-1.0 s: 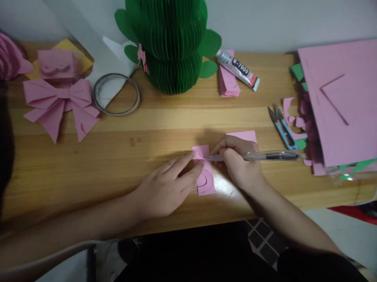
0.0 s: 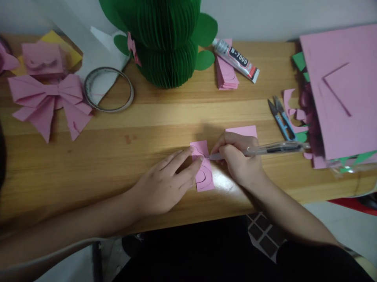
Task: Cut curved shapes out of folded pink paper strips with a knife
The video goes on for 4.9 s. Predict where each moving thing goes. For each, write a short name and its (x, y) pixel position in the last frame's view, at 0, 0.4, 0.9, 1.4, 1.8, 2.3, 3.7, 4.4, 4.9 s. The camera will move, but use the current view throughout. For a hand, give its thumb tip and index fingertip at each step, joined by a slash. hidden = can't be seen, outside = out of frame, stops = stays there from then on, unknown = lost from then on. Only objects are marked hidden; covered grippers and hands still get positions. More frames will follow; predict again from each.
clear-barrelled pen: (256, 151) (254, 153) (252, 157) (277, 155) (263, 153) (256, 152) (268, 154) (249, 157) (249, 157)
right hand: (221, 148)/(222, 159) (220, 151)/(222, 162) (215, 155)/(213, 167) (233, 144)/(222, 150) (223, 147)/(215, 157) (222, 148)/(218, 159) (225, 146)/(217, 155) (216, 147)/(208, 157) (217, 146)/(209, 158)

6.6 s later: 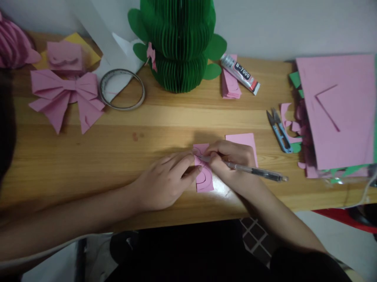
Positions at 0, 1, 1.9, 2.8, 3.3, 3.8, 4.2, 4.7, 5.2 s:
clear-barrelled pen: (241, 168) (248, 167) (242, 166) (247, 161) (249, 162) (265, 160) (281, 145) (282, 171) (246, 202)
left hand: (194, 173)/(200, 167) (195, 174)/(200, 166) (194, 174)/(199, 169) (199, 172)/(198, 164) (196, 172)/(198, 165) (189, 175)/(199, 167) (181, 175)/(199, 170) (184, 175)/(199, 169) (193, 181)/(201, 169)
right hand: (212, 154)/(204, 162) (215, 156)/(208, 167) (211, 159)/(206, 169) (217, 155)/(208, 166) (218, 153)/(209, 164) (226, 147)/(219, 155) (281, 113)/(280, 137) (336, 140)/(268, 163) (226, 178)/(217, 172)

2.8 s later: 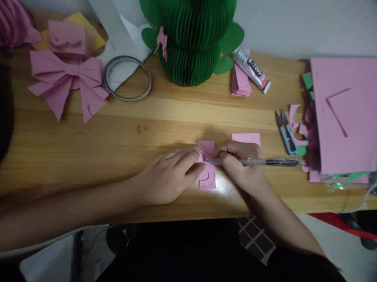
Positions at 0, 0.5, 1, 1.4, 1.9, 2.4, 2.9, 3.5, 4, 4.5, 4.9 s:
clear-barrelled pen: (254, 161) (256, 162) (275, 161) (292, 147) (292, 173) (250, 203) (237, 213) (240, 216) (242, 213) (247, 208) (245, 197)
left hand: (204, 169)/(202, 161) (200, 170)/(202, 163) (193, 172)/(202, 165) (183, 171)/(202, 167) (187, 172)/(202, 167) (196, 178)/(204, 166) (197, 181)/(204, 168) (191, 207)/(199, 185) (186, 207)/(201, 185) stops
right hand: (222, 154)/(212, 164) (224, 152)/(213, 162) (234, 146)/(226, 154) (294, 114)/(294, 139) (355, 145)/(277, 164) (230, 177)/(221, 170) (221, 184)/(213, 178) (223, 184)/(213, 180) (224, 182)/(216, 179) (222, 179)/(218, 174) (222, 172)/(213, 173)

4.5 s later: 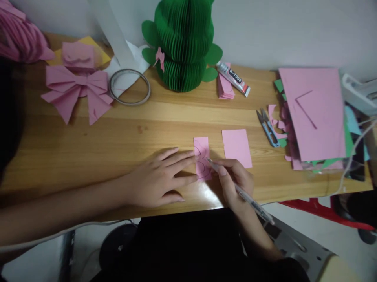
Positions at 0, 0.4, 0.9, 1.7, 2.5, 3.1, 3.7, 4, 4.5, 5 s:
clear-barrelled pen: (239, 190) (237, 181) (234, 180) (239, 183) (247, 189) (245, 191) (245, 185) (250, 186) (238, 186) (239, 182)
right hand: (216, 168)/(212, 164) (216, 162)/(208, 164) (210, 162)/(203, 165) (218, 164)/(209, 166) (222, 170)/(212, 175) (218, 171)/(208, 177) (217, 170)/(208, 174) (225, 166)/(216, 166) (215, 162)/(206, 159) (215, 162)/(208, 160)

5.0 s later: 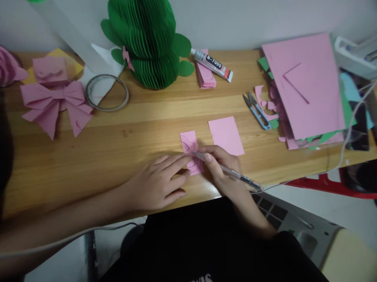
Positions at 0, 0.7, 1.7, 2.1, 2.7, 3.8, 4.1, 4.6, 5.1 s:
clear-barrelled pen: (227, 171) (234, 162) (231, 158) (231, 159) (235, 161) (238, 178) (239, 181) (239, 186) (239, 187)
left hand: (185, 189)/(186, 178) (189, 191)/(192, 176) (190, 193)/(197, 171) (189, 191)/(195, 169) (188, 190)/(194, 169) (191, 195)/(197, 169) (192, 195)/(196, 169) (190, 195)/(196, 171) (190, 199)/(197, 171)
right hand: (201, 154)/(196, 153) (207, 148)/(201, 154) (204, 148)/(197, 155) (204, 149)/(197, 154) (208, 150)/(201, 155) (212, 158)/(204, 161) (213, 161)/(205, 162) stops

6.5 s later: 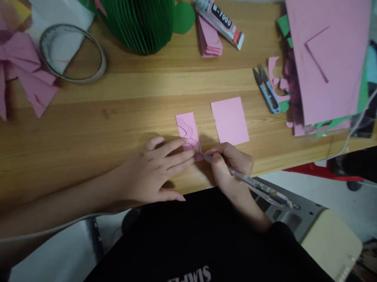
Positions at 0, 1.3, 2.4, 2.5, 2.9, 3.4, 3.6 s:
clear-barrelled pen: (247, 180) (246, 185) (233, 187) (237, 188) (245, 186) (233, 186) (232, 185)
left hand: (188, 197)/(194, 158) (189, 190)/(199, 157) (189, 159)/(195, 157) (192, 156)/(195, 158) (194, 154)/(193, 159) (193, 153)/(193, 159) (192, 152)/(193, 160)
right hand: (216, 155)/(205, 159) (230, 165)/(207, 149) (215, 160)/(203, 152) (214, 160)/(202, 152) (218, 155)/(215, 150) (208, 162)/(195, 168) (207, 162)/(194, 167)

